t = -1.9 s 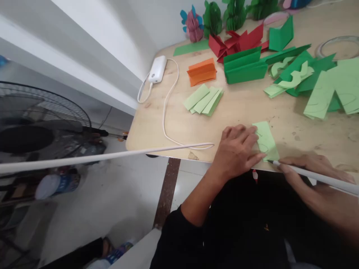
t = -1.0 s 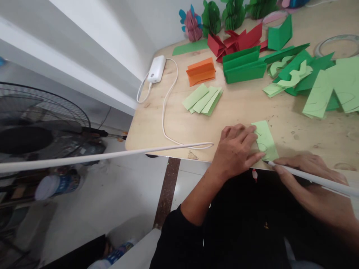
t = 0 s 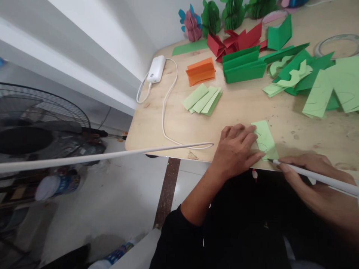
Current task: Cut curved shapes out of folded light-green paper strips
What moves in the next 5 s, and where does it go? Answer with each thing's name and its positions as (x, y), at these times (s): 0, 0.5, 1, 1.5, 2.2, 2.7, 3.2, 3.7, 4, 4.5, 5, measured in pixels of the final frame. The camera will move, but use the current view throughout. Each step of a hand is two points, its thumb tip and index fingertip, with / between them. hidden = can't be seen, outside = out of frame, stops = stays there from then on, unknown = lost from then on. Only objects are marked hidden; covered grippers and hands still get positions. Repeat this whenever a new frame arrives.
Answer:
white pen: (317, 176) (318, 176) (319, 175) (321, 174) (324, 173) (325, 173) (326, 174) (326, 176) (325, 174) (331, 170) (304, 181)
right hand: (282, 164)/(278, 163) (285, 163)/(282, 162) (286, 162)/(285, 161) (286, 161)/(286, 160) (288, 158)/(287, 159) (288, 156)/(287, 157) (287, 155)/(286, 152) (286, 154)/(284, 153) (285, 153)/(283, 152) (292, 152)/(288, 147) (278, 160)/(270, 149)

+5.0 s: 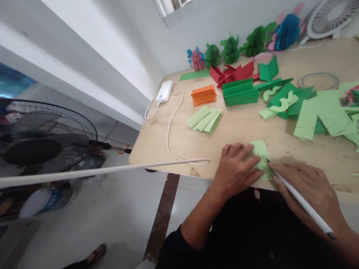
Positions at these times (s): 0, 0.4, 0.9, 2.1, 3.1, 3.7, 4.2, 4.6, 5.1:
white pen: (301, 200) (298, 197) (294, 195) (285, 152) (282, 148) stops
right hand: (276, 179)/(268, 167) (275, 177)/(267, 167) (274, 178)/(267, 168) (262, 147)/(259, 140) (261, 145)/(259, 141) (258, 145)/(258, 144) (255, 144)/(257, 144) (257, 145)/(255, 143) (260, 146)/(257, 144)

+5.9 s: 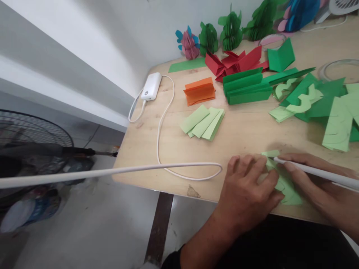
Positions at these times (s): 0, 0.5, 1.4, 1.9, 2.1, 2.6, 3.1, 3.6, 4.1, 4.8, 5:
white pen: (316, 172) (320, 176) (332, 186) (338, 192) (340, 193) (343, 199) (345, 202) (346, 196) (348, 197) (354, 203) (356, 206)
right hand: (289, 168)/(280, 161) (290, 172)/(283, 165) (297, 177)/(289, 168) (301, 182)/(292, 172) (302, 182)/(293, 173) (303, 186)/(294, 176) (305, 188)/(296, 180) (302, 185)/(294, 179) (305, 186)/(295, 179) (312, 193)/(299, 179) (312, 195)/(300, 181)

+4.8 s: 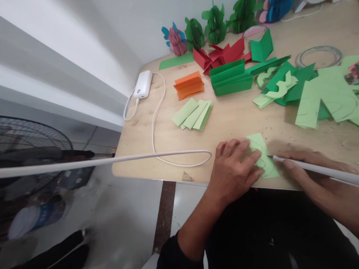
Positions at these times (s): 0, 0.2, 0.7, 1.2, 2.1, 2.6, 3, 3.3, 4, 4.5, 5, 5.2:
white pen: (316, 168) (318, 170) (321, 174) (325, 176) (313, 199) (306, 198) (302, 197) (303, 198) (302, 198) (304, 201) stops
left hand: (262, 167)/(259, 153) (262, 167)/(259, 154) (261, 168)/(259, 154) (263, 168)/(260, 154) (265, 169)/(254, 156) (266, 169)/(254, 155) (265, 169)/(255, 154) (265, 169)/(254, 154) (260, 175)/(256, 154) (251, 181)/(254, 157) stops
right hand: (284, 164)/(277, 156) (284, 166)/(278, 157) (289, 168)/(280, 159) (298, 169)/(288, 159) (282, 172)/(274, 158) (279, 172)/(272, 164) (279, 171)/(272, 165) (279, 172)/(272, 166) (277, 171)/(274, 165) (279, 171)/(277, 163) (279, 172)/(276, 161) (279, 172)/(273, 162)

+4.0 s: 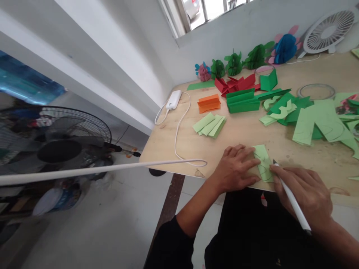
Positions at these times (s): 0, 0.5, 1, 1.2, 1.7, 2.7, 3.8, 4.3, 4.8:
left hand: (261, 180)/(259, 162) (252, 184)/(257, 165) (251, 184)/(255, 165) stops

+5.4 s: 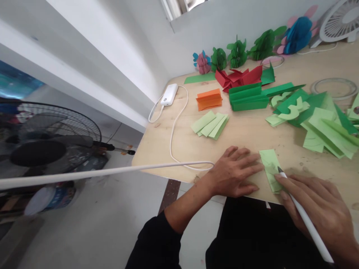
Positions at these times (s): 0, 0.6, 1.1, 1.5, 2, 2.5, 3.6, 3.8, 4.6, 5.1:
white pen: (303, 214) (305, 215) (304, 215) (305, 215) (318, 193) (304, 169) (302, 171) (302, 173) (307, 179) (311, 183)
left hand: (260, 191)/(261, 168) (260, 190)/(262, 167) (261, 196)/(267, 172) stops
right hand: (283, 190)/(275, 176) (282, 190)/(276, 173) (282, 191)/(279, 174) (282, 189)/(276, 179) (292, 180)/(281, 164) (272, 162)/(273, 161) (268, 163)/(270, 161) (270, 163)/(271, 162) (276, 168)/(275, 166) (279, 171)/(278, 169)

